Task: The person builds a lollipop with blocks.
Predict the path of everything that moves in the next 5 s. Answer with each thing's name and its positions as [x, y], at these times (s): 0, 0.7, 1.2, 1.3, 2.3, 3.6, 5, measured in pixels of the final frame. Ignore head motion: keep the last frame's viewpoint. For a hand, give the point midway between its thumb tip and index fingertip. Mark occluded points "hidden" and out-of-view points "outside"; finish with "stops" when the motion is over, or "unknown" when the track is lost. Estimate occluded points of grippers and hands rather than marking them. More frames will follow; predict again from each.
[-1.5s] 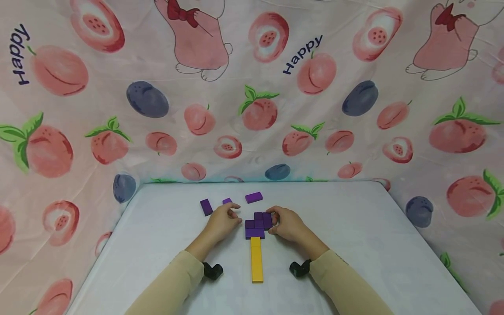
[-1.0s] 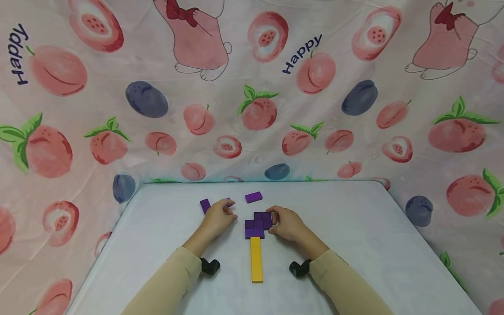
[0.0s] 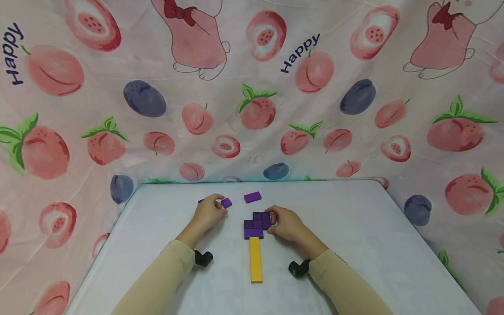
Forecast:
small light purple square block: [226, 203] [226, 203] [226, 203] [226, 203] [228, 204] [241, 210] [247, 214]
left hand: [227, 204] [224, 203] [226, 204] [226, 204] [228, 204] [241, 210] [247, 212]

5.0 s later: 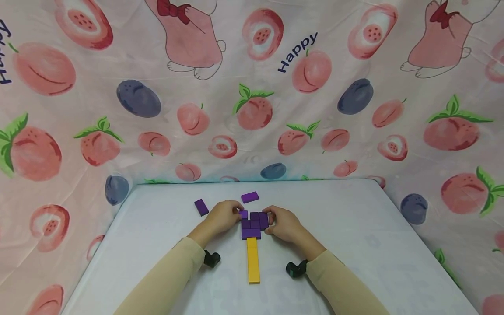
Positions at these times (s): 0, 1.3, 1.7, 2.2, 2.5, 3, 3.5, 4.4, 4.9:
left hand: [244, 213] [244, 214] [245, 214] [245, 214] [245, 214] [245, 214] [243, 212] [230, 209] [222, 207]

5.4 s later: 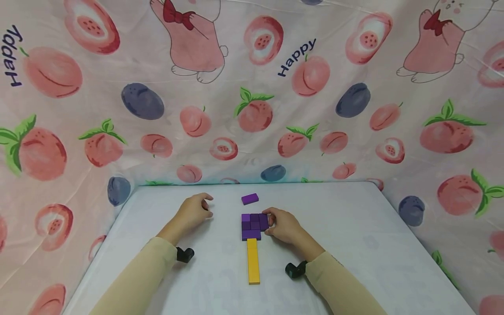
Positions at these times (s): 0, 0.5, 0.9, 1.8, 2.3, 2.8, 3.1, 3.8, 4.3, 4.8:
dark purple rectangular block: [203, 207] [203, 207] [203, 207] [204, 207] [209, 209] [213, 211] [216, 211] [225, 213] [229, 216] [232, 218]
left hand: [214, 206] [208, 206] [204, 208] [205, 209] [210, 210] [214, 211] [218, 212] [226, 214] [230, 217] [233, 219]

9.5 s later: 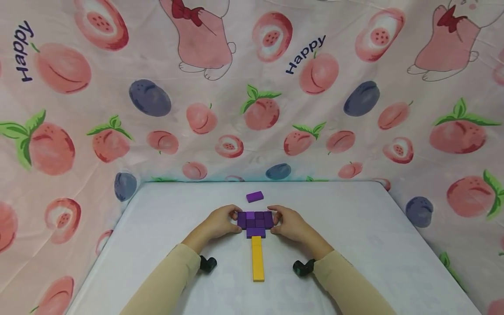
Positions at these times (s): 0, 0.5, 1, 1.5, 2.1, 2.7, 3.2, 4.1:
right hand: [270, 219] [272, 217] [273, 210] [272, 205] [269, 200] [267, 198] [265, 196] [261, 197]

